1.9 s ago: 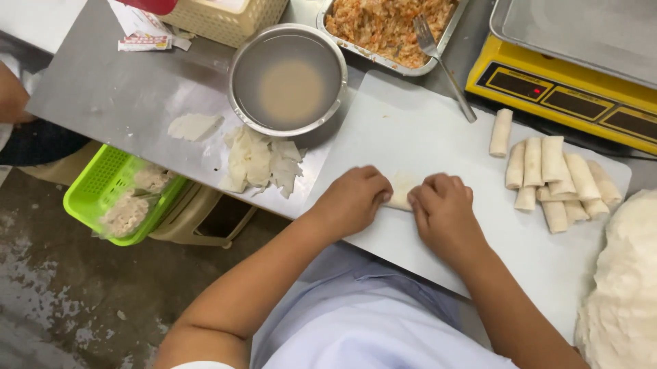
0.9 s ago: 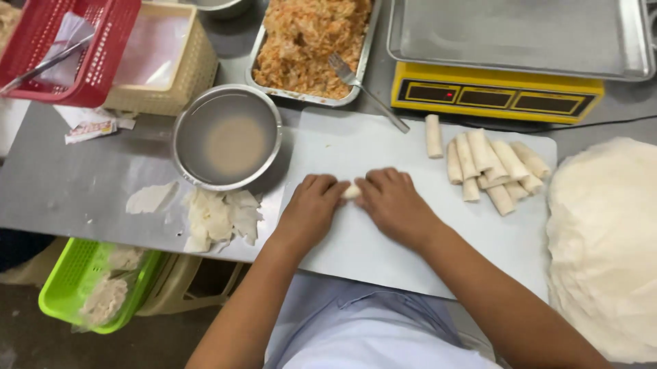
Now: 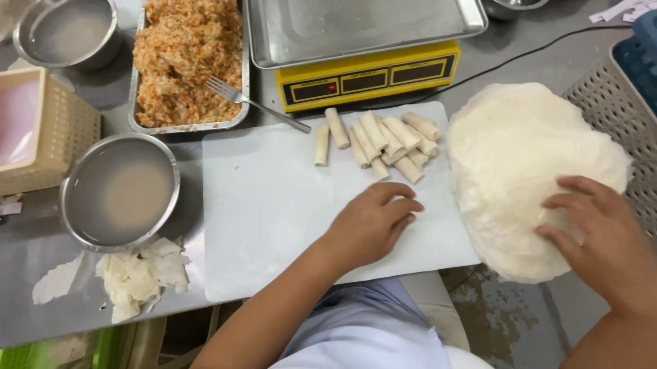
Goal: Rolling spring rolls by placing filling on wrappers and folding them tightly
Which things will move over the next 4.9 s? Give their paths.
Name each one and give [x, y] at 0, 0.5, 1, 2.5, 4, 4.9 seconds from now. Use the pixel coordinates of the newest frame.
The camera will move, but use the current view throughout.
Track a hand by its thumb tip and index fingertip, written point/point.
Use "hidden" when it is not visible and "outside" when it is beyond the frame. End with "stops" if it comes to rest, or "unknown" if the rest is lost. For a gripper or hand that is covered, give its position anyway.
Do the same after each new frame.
round spring roll wrapper: [539, 174] [553, 268] [331, 198] [267, 220] [267, 214] [272, 209]
metal fork: [254, 104] [254, 104] [254, 104] [237, 97] [316, 186] [227, 106]
left hand: [409, 212]/[419, 203] [502, 231]/[514, 228] [300, 184]/[299, 176] [315, 285]/[307, 251] [257, 262]/[261, 255] [254, 251]/[260, 246]
right hand: [540, 232]/[546, 203] [589, 229]/[591, 167] [365, 182]/[366, 186] [256, 97]/[254, 105] [329, 180]/[308, 187] [290, 237]/[289, 233]

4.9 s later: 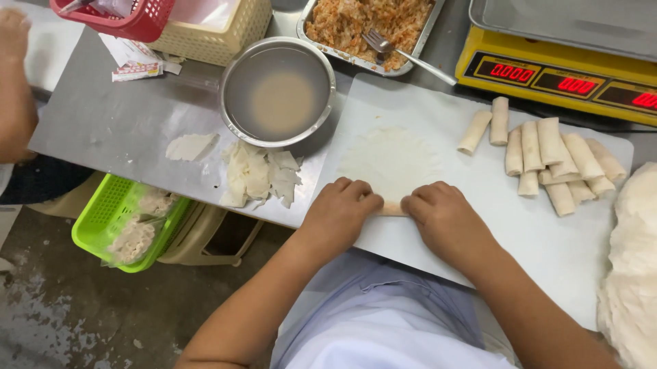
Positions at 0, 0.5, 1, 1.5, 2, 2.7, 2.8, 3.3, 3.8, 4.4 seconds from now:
round spring roll wrapper: [391, 174] [385, 168] [396, 167] [397, 163] [392, 163] [390, 159] [398, 184] [403, 196] stops
left hand: [370, 206]/[376, 204] [365, 184]/[359, 180] [381, 193]/[368, 179] [386, 196]/[393, 191] [387, 192]/[391, 183] [397, 183]/[397, 174] [403, 202]/[403, 191] [401, 218]/[406, 211] [401, 223]/[408, 214] [398, 221]/[400, 211]
right hand: [406, 210]/[405, 205] [415, 174]/[410, 169] [421, 213]/[413, 187] [416, 206]/[405, 190] [406, 199]/[401, 195] [391, 131]/[385, 116] [378, 115]/[363, 103] [370, 67]/[321, 28] [442, 184]/[388, 168] [436, 191]/[395, 167]

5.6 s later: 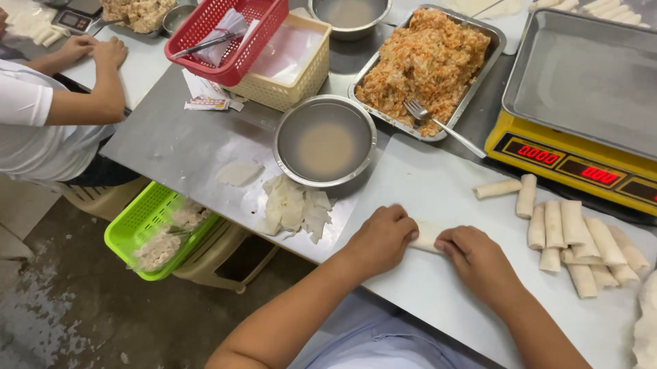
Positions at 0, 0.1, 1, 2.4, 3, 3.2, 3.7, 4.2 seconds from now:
round spring roll wrapper: [427, 236] [427, 234] [427, 217] [542, 193] stops
round spring roll wrapper: hidden hidden hidden hidden [480, 204] [429, 242] [491, 315] [423, 227]
left hand: [412, 234]/[411, 235] [416, 227]/[410, 227] [417, 203]/[420, 202] [461, 300]/[466, 260] [422, 225]/[424, 214] [371, 255]/[395, 250] [466, 260]/[472, 228] [390, 248]/[393, 241]
right hand: [439, 245]/[439, 242] [439, 236]/[440, 236] [450, 203]/[446, 199] unknown

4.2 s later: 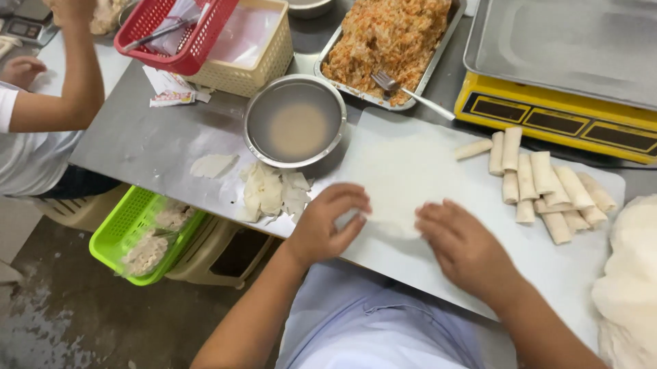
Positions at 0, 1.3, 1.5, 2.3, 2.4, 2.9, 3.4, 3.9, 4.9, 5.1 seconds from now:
round spring roll wrapper: [398, 193] [395, 210] [395, 210] [395, 210] [395, 210] [394, 215] [404, 199] [392, 199] [402, 196] [409, 199]
metal fork: [411, 94] [396, 88] [402, 93] [434, 250] [463, 248] [443, 235] [408, 94] [402, 86] stops
left hand: [366, 216]/[368, 209] [394, 262]/[400, 259] [392, 261]/[413, 253] [376, 254]/[383, 256] [381, 258]/[385, 257] [391, 261]/[400, 254] [387, 205]/[393, 187] [385, 239]/[390, 230] [381, 226]/[384, 219] [384, 232]/[391, 227]
right hand: [424, 237]/[413, 224] [417, 94]/[399, 92] [419, 95]/[407, 96] [488, 268]/[455, 247] [503, 260]/[472, 242] [487, 243]/[459, 230] [436, 131]/[422, 112] [399, 240]/[396, 226] [403, 233]/[394, 219] [435, 252]/[420, 222]

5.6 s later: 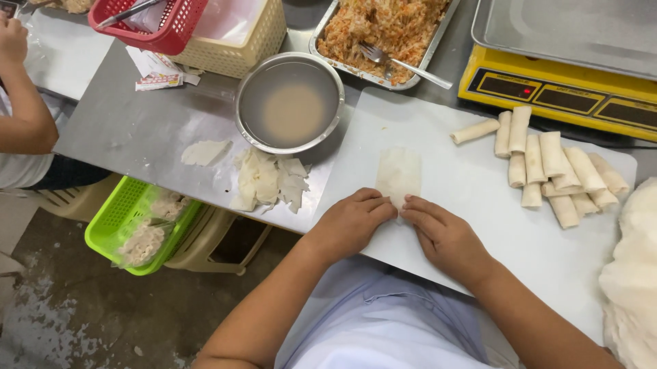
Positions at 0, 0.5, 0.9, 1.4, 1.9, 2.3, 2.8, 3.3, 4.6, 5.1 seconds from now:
round spring roll wrapper: [398, 181] [396, 178] [396, 171] [414, 215] [418, 218] [418, 223] [418, 221] [419, 225] [419, 213] [422, 201]
left hand: [386, 216]/[388, 216] [389, 204]/[391, 198] [391, 200]/[397, 186] [411, 234]/[413, 225] [404, 235]/[411, 231] [409, 243]/[411, 236] [411, 247]/[412, 235] [409, 242]/[409, 231] [410, 206]/[410, 203] [413, 189]/[414, 187]
right hand: [414, 219]/[403, 212] [406, 205]/[405, 201] [401, 182]/[391, 170] [340, 111]/[321, 100] [437, 124]/[411, 79] [462, 208]/[410, 191] [489, 222]/[437, 194] [456, 219]/[408, 199] [431, 214]/[435, 209] [436, 191]/[443, 197]

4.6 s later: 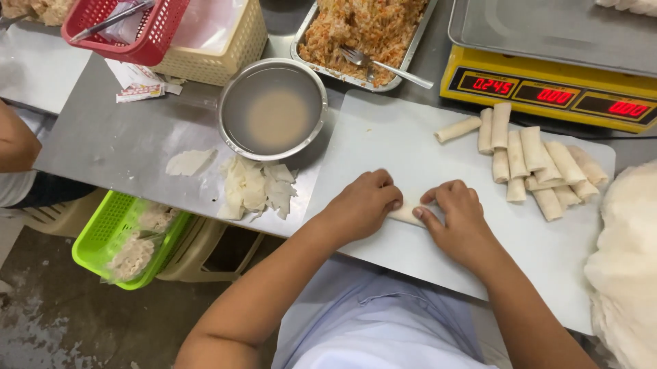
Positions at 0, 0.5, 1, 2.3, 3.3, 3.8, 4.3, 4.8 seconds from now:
round spring roll wrapper: [408, 212] [410, 200] [416, 182] [475, 142] stops
round spring roll wrapper: hidden hidden hidden [565, 225] [390, 201] [388, 193] stops
metal fork: [385, 67] [385, 67] [385, 67] [385, 67] [385, 67] [385, 59] [407, 58] [411, 74]
left hand: [398, 206]/[398, 203] [400, 189]/[401, 187] [403, 170]/[404, 169] [439, 245]/[442, 201] [393, 257]/[386, 246] [412, 286]/[432, 237] stops
right hand: [419, 212]/[423, 207] [423, 189]/[430, 195] [428, 165]/[434, 166] [626, 241]/[617, 225] [451, 234]/[448, 222] [421, 77]/[415, 75] [442, 59]/[434, 63] [439, 74]/[429, 78]

